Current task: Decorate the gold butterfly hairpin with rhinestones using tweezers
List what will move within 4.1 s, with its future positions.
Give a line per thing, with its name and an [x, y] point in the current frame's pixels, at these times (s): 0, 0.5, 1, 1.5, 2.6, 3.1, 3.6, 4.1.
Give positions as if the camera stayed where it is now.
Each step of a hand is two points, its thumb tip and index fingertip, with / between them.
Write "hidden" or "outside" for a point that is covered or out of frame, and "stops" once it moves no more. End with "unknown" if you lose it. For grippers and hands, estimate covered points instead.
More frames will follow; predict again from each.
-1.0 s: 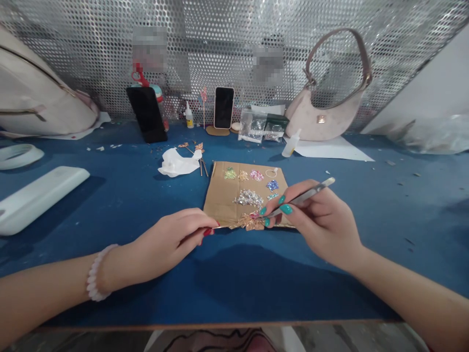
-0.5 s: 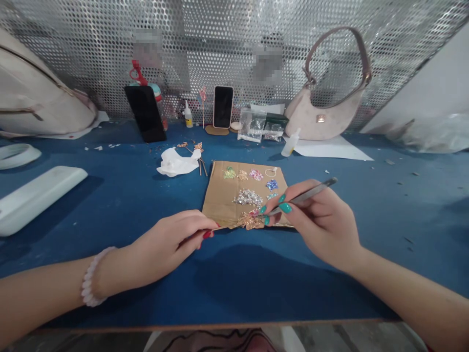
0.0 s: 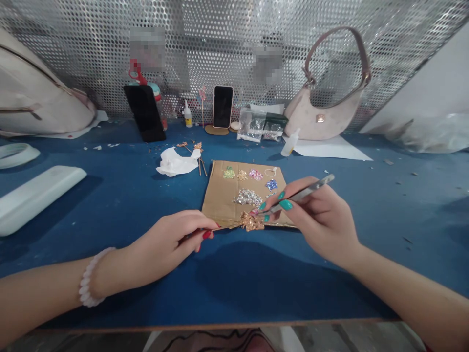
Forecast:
metal tweezers: [296, 198] [296, 201] [296, 201] [298, 201] [298, 203] [315, 205] [304, 231] [302, 218]
right hand: [284, 204]/[287, 204] [285, 208]/[285, 206] [283, 206]/[285, 206] [283, 208]/[285, 206] [282, 211]/[279, 210] [290, 210]/[290, 206] [281, 225]/[277, 236] [283, 219]/[284, 217]

